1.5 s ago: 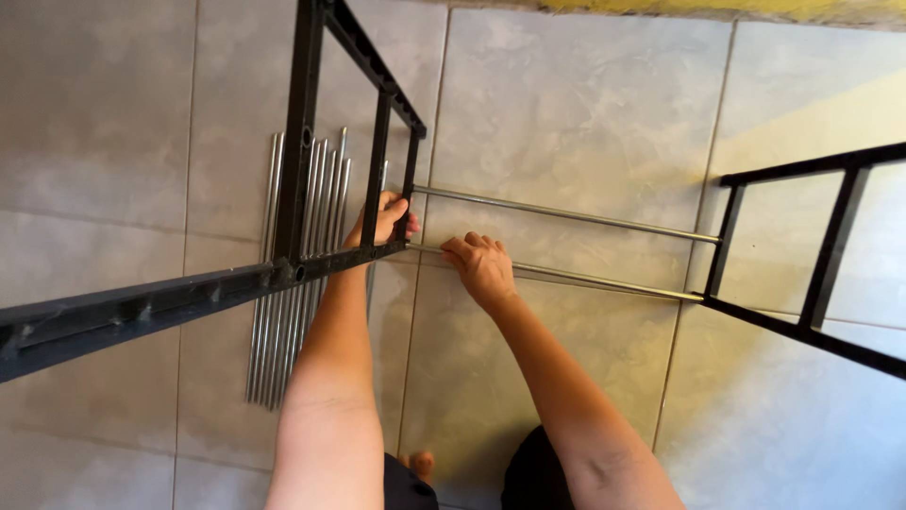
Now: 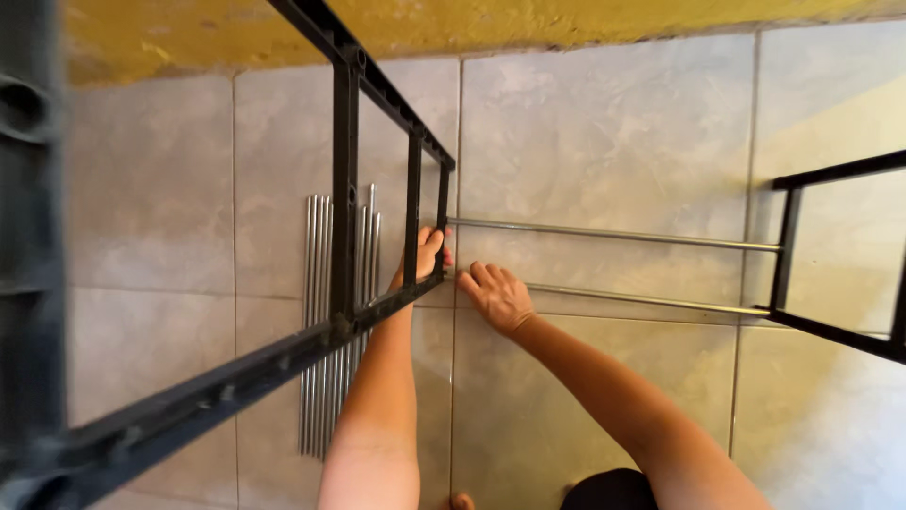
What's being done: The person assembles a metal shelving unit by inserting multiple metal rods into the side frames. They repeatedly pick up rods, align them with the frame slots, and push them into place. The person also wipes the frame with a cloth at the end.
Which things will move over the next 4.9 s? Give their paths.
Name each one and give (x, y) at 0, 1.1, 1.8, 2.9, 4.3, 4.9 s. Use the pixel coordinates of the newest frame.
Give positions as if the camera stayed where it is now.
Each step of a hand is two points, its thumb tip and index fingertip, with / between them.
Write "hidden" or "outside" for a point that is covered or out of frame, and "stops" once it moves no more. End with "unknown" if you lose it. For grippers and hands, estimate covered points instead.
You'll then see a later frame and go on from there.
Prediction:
black ladder-shaped side frame: (344, 198) (337, 203) (280, 167) (327, 156) outside outside
black ladder-shaped side frame: (842, 258) (842, 258) (842, 258) (842, 258) outside outside
silver metal rod: (609, 296) (601, 274) (593, 264) (576, 253) (543, 127) (543, 127)
left hand: (440, 226)/(449, 230) (430, 215)/(442, 217) (423, 209)/(430, 212) (631, 270)/(630, 244) (319, 102)/(293, 88) (318, 75)/(274, 68)
right hand: (469, 284)/(463, 275) (452, 269)/(449, 263) (464, 275)/(467, 263) (746, 274)/(782, 277) (703, 155)/(710, 156) (714, 96)/(723, 94)

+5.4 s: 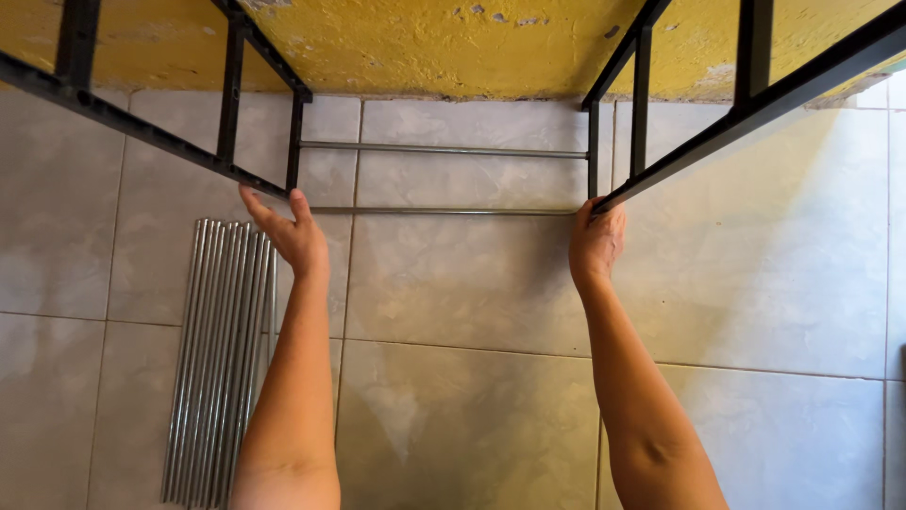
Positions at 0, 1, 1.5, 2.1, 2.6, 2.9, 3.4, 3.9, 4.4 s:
black ladder-shaped side frame: (163, 92) (225, 71) stops
black ladder-shaped side frame: (736, 78) (754, 54) (767, 55) (784, 19) (771, 18) (777, 32) (817, 37) (788, 27) (696, 88)
silver metal rod: (444, 211) (444, 211) (460, 190) (462, 192) (465, 189) (460, 190) (450, 194) (429, 243) (413, 212)
left hand: (299, 189)/(240, 185) (527, 214)/(527, 190) (579, 195)/(588, 192) (592, 195)/(589, 193) (587, 192)/(594, 191) (587, 193)/(585, 195) (581, 197)/(576, 199) (542, 198)/(536, 202) (419, 224)/(420, 217)
right hand: (587, 202)/(597, 202) (598, 191)/(607, 193) (599, 187)/(607, 189) (599, 188)/(611, 188) (600, 193)/(611, 186) (598, 195)/(610, 189) (599, 197)/(610, 192) (595, 195)/(608, 192) (591, 207)/(604, 205)

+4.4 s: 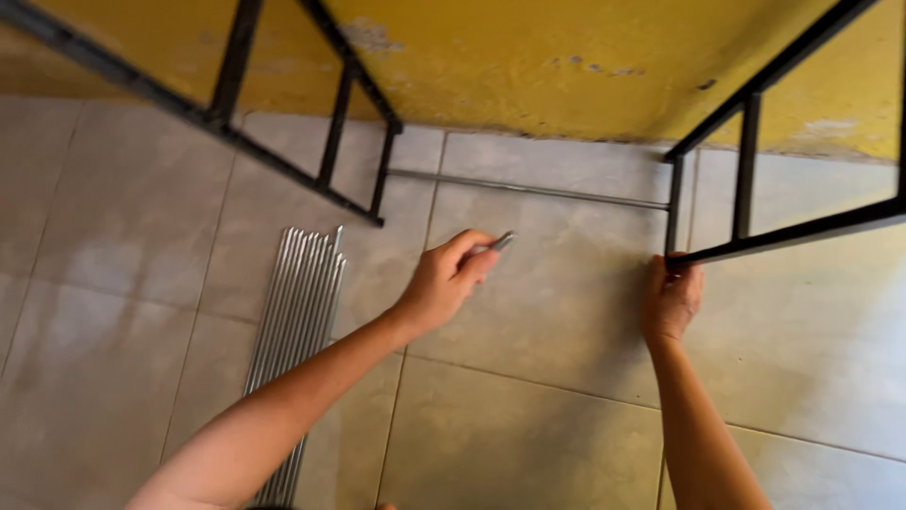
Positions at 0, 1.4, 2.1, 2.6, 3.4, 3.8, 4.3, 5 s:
black ladder-shaped side frame: (238, 78) (256, 92) (264, 120) (205, 195) (273, 218) (298, 232) (321, 236) (319, 240)
black ladder-shaped side frame: (793, 159) (588, 296) stops
silver metal rod: (527, 188) (527, 188) (518, 226) (497, 264) (503, 290) (502, 291) stops
left hand: (490, 259)/(491, 252) (348, 211)/(315, 181) (346, 234)/(337, 207) (318, 290)/(310, 261) (328, 261)/(344, 253) (382, 269)/(389, 280) (381, 266)/(388, 280) (374, 271)/(383, 284)
right hand: (657, 258)/(672, 257) (511, 230)/(519, 201) (538, 254)/(535, 224) (493, 278)/(492, 261) (423, 280)/(422, 270) (419, 282)/(419, 272) (410, 282)/(411, 275) (400, 284)/(401, 276)

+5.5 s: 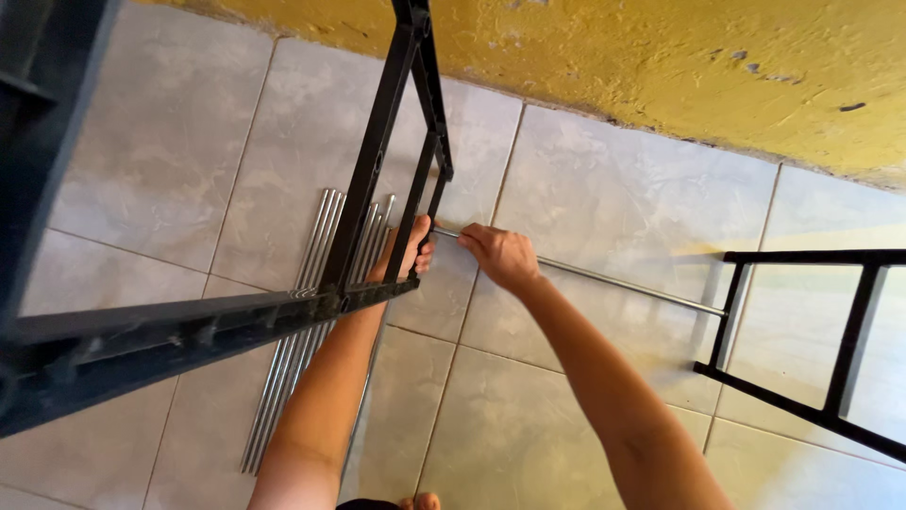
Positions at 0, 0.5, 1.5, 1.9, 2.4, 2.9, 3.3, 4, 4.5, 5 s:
black ladder-shaped side frame: (365, 170) (354, 173) (350, 174) (349, 175) (363, 180) (371, 191) (350, 182) (366, 188) (363, 188) (313, 154)
silver metal rod: (578, 269) (587, 271) (579, 282) (579, 280) (581, 281) (584, 285) (585, 277) (582, 287) (582, 287) (591, 298)
left hand: (427, 218)/(430, 234) (427, 220)/(430, 236) (426, 224)/(426, 244) (427, 224)/(424, 244) (428, 226)/(426, 246) (428, 225)/(428, 244) (431, 226)/(430, 247) (430, 231)/(430, 252) (431, 233)/(433, 253) (418, 227)/(430, 242)
right hand: (461, 239)/(466, 233) (454, 240)/(459, 236) (454, 243)/(456, 240) (448, 245)/(454, 239) (447, 239)/(450, 243) (453, 249)/(451, 238) (447, 235)/(449, 244) (447, 239)/(451, 246) (448, 253)/(455, 250) (456, 248)/(464, 249)

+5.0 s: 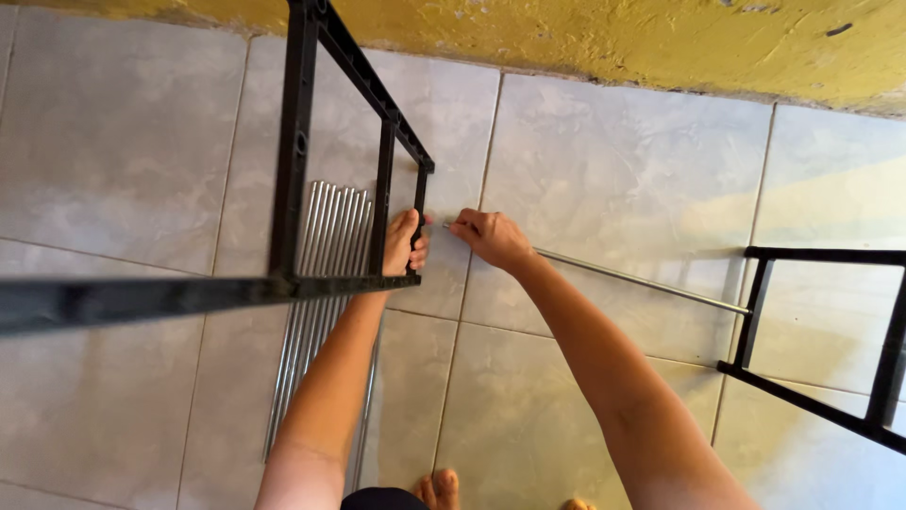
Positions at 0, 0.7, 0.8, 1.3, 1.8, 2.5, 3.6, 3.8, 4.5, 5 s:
black ladder-shaped side frame: (294, 144) (296, 177) (277, 168) (137, 161) (175, 152) (220, 160) (284, 116) stops
silver metal rod: (597, 268) (606, 278) (606, 280) (606, 282) (596, 275) (593, 274) (590, 273) (589, 269) (567, 261) (552, 262)
left hand: (413, 209)/(428, 224) (397, 275)/(413, 287) (413, 288)/(429, 302) (427, 257)/(450, 271) (427, 217)/(449, 230) (426, 196)/(451, 205) (442, 225)/(447, 206) (447, 231)/(457, 216) (454, 235)/(458, 228) (436, 241)/(448, 232)
right hand: (453, 227)/(463, 227) (459, 228)/(467, 224) (459, 229)/(466, 225) (464, 226)/(469, 223) (461, 224)/(465, 222) (462, 222)/(466, 221) (461, 227)/(466, 221) (461, 231)/(464, 224) (613, 282)/(604, 250) (692, 384)/(698, 368)

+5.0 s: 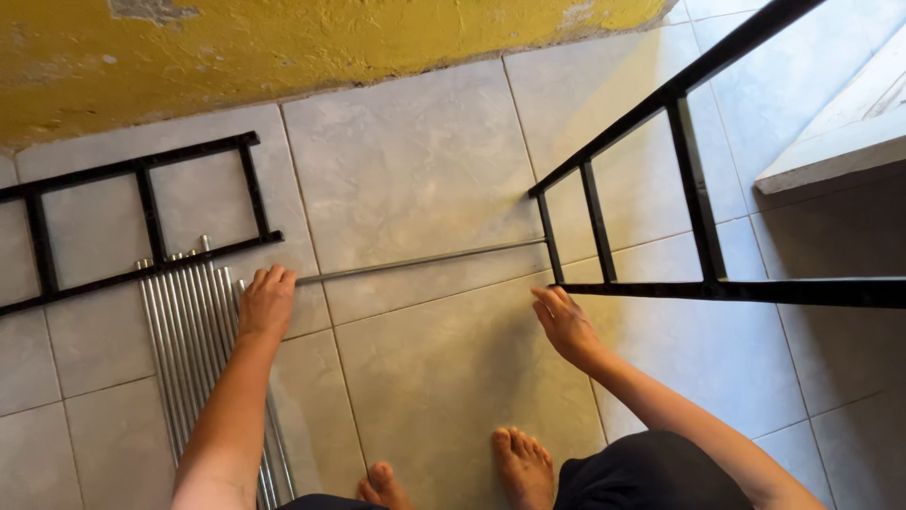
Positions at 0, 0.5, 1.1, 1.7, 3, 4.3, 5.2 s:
black ladder-shaped side frame: (694, 191) (684, 193) (670, 190) (654, 168) (415, 228) (12, 301) (33, 317)
silver metal rod: (396, 265) (396, 270) (394, 269) (408, 328) (253, 419) hidden hidden
left hand: (282, 290)/(290, 278) (284, 293)/(289, 283) (519, 248)/(515, 239) (515, 243)/(524, 254) (261, 316)/(245, 296) (48, 333)/(96, 288) (133, 338)/(156, 329)
right hand: (539, 308)/(539, 294) (554, 256)/(556, 244) (533, 252)/(534, 234) (531, 238)/(518, 234) (391, 308)/(374, 311) (341, 357)/(357, 373) (394, 197)/(388, 207)

